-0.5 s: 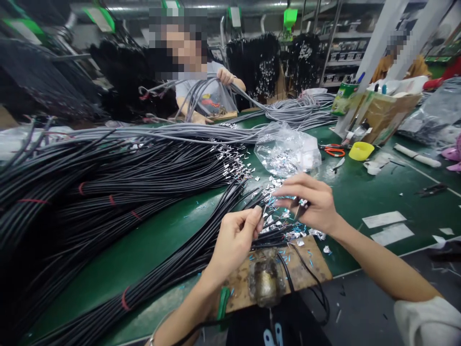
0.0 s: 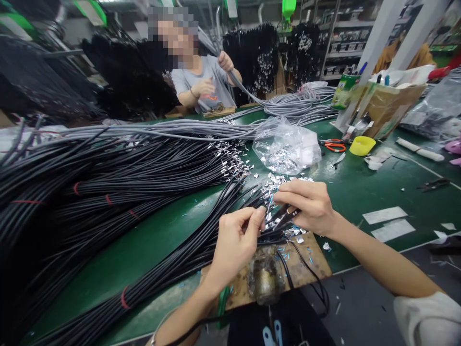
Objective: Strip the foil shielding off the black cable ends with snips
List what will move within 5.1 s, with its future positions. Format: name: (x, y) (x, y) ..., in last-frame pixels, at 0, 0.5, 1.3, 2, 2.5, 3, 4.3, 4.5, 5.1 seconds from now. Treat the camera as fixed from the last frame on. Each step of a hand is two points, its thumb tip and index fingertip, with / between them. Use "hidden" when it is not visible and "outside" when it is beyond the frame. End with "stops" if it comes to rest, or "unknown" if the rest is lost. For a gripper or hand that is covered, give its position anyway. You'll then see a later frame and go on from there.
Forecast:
black thread snips: (287, 215) (294, 194) (325, 159) (301, 194) (288, 203) (293, 208) (301, 194) (299, 195) (285, 207)
black cable: (254, 213) (249, 221) (246, 221) (251, 220) (245, 214) (248, 215) (252, 222) (250, 224) (256, 219)
left hand: (264, 209)/(259, 236) (263, 211)/(263, 228) (265, 212)/(264, 223) (266, 213)/(266, 225) (249, 215)/(247, 221) (251, 216)/(249, 222) (270, 215)/(267, 226) (267, 215)/(266, 221) (269, 211)/(266, 238)
right hand: (289, 200)/(271, 203) (273, 196)/(277, 197) (298, 169)/(298, 173) (274, 204)/(274, 207) (270, 206)/(259, 203) (270, 207)/(257, 207) (268, 205)/(277, 206) (269, 203)/(279, 205) (281, 204)/(277, 207)

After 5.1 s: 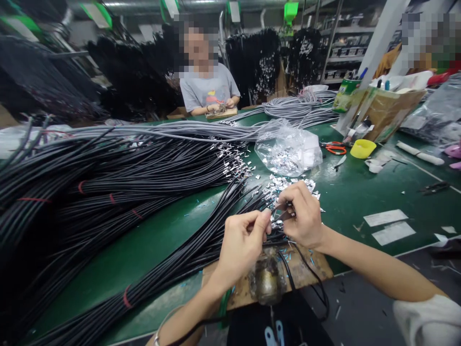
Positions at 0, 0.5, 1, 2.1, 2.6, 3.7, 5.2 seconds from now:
black thread snips: (288, 209) (319, 163) (298, 197) (298, 202) (303, 207) (304, 198) (300, 211)
left hand: (273, 212)/(269, 239) (271, 215)/(269, 227) (266, 210)/(261, 237) (264, 215)/(266, 219) (263, 214)/(265, 219) (266, 209)/(261, 235) (268, 213)/(265, 216)
right hand: (283, 206)/(280, 208) (297, 174)/(298, 179) (275, 207)/(270, 205) (280, 203)/(272, 203) (283, 205)/(275, 201) (278, 209)/(271, 197) (276, 211)/(271, 210)

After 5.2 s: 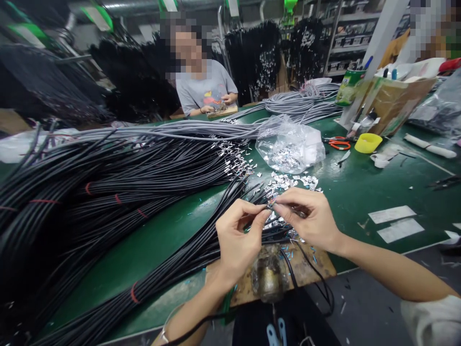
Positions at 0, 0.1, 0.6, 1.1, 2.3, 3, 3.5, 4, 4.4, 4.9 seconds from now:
black thread snips: (300, 210) (297, 213) (311, 190) hidden (283, 213) (287, 206) (290, 210) (293, 205) (288, 216) (292, 204)
black cable: (258, 210) (258, 214) (249, 210) hidden hidden hidden hidden hidden hidden hidden
black cable: hidden hidden hidden hidden (249, 205) (255, 207) (257, 208) (259, 212) (261, 224) (255, 215)
left hand: (268, 212)/(265, 215) (269, 212)/(266, 214) (258, 206)/(258, 209) (256, 211)/(252, 203) (257, 199)/(252, 184) (261, 205)/(263, 218) (261, 205)/(262, 216) (265, 209)/(265, 226) (275, 225)/(263, 248) (263, 212)/(263, 216)
right hand: (276, 210)/(271, 209) (277, 213)/(273, 210) (290, 185)/(281, 181) (289, 218)/(282, 221) (283, 212)/(269, 214) (268, 206)/(261, 200) (269, 206)/(263, 199) (271, 205)/(265, 202) (273, 215)/(264, 217) (268, 212)/(272, 214)

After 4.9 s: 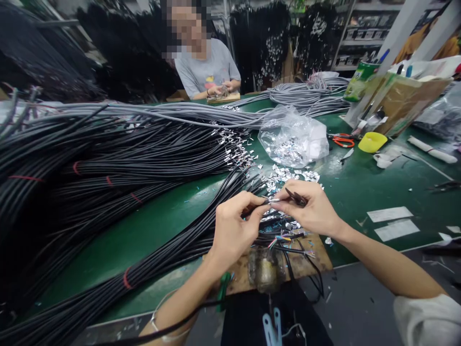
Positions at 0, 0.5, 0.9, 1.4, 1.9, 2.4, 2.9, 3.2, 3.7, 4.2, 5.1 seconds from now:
black thread snips: (297, 198) (304, 186) (297, 199) (294, 184) (292, 209) (294, 205) (293, 205) (292, 204) (295, 203) (298, 194) (296, 189)
black cable: (257, 207) (255, 207) (256, 207) (257, 206) (248, 206) (250, 208) (249, 209) (248, 209) (253, 206) (255, 209) (257, 206)
left hand: (265, 205)/(265, 209) (272, 204)/(273, 215) (271, 205)/(268, 211) (268, 204)/(262, 211) (256, 200)/(253, 205) (255, 203)/(254, 211) (255, 204)/(254, 210) (256, 204)/(254, 210) (257, 198)/(257, 218) (269, 206)/(269, 212) (264, 199)/(265, 215)
right hand: (271, 204)/(275, 206) (282, 186)/(285, 194) (278, 199)/(273, 200) (272, 199)/(275, 204) (273, 207)/(267, 206) (272, 202)/(259, 197) (271, 202)/(258, 196) (271, 202)/(259, 196) (274, 200)/(263, 193) (270, 200)/(276, 198) (275, 190)/(274, 194)

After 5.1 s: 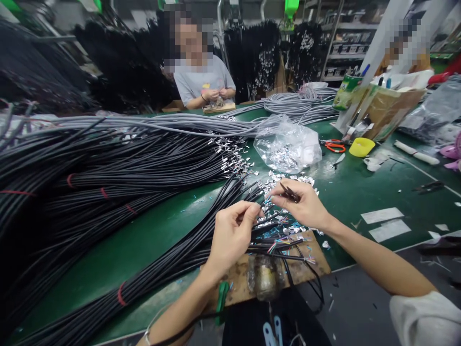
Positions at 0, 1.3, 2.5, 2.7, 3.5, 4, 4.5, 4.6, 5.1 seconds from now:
black thread snips: (290, 193) (291, 206) (287, 193) (285, 193) (295, 197) (293, 203) stops
left hand: (260, 205)/(262, 220) (259, 208)/(255, 206) (267, 207)/(265, 221) (266, 210)/(264, 215) (262, 201)/(257, 221) (258, 208)/(256, 208) (257, 210)/(257, 210) stops
right hand: (271, 196)/(270, 199) (270, 202)/(261, 198) (266, 207)/(274, 204) (269, 206)/(273, 206) (268, 202)/(272, 203) (271, 200)/(262, 196) (269, 204)/(260, 202) stops

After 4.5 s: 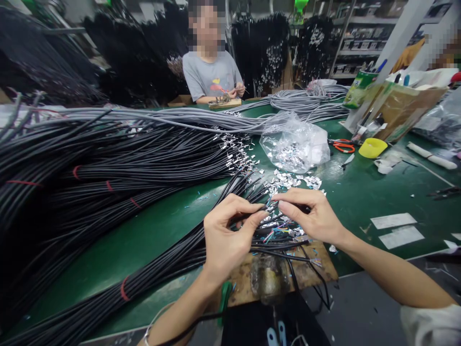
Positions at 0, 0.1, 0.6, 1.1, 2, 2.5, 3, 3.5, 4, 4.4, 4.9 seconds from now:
black thread snips: (303, 209) (302, 209) (302, 209) (302, 209) (304, 204) (303, 212) (290, 195) (328, 165) (307, 197) (305, 201) (303, 203)
left hand: (265, 211)/(265, 211) (266, 211)/(264, 211) (266, 211)/(265, 213) (265, 212)/(265, 213) (266, 204)/(264, 224) (273, 209)/(270, 216) (274, 214)/(271, 219) (269, 204)/(263, 229) (274, 210)/(271, 218) stops
right hand: (278, 206)/(267, 203) (277, 207)/(267, 205) (278, 207)/(267, 205) (277, 207)/(266, 205) (280, 203)/(273, 200) (281, 212)/(280, 209) (273, 212)/(282, 208) (308, 174)/(306, 176) (283, 197)/(279, 201) (284, 202)/(279, 205) (282, 207)/(278, 206)

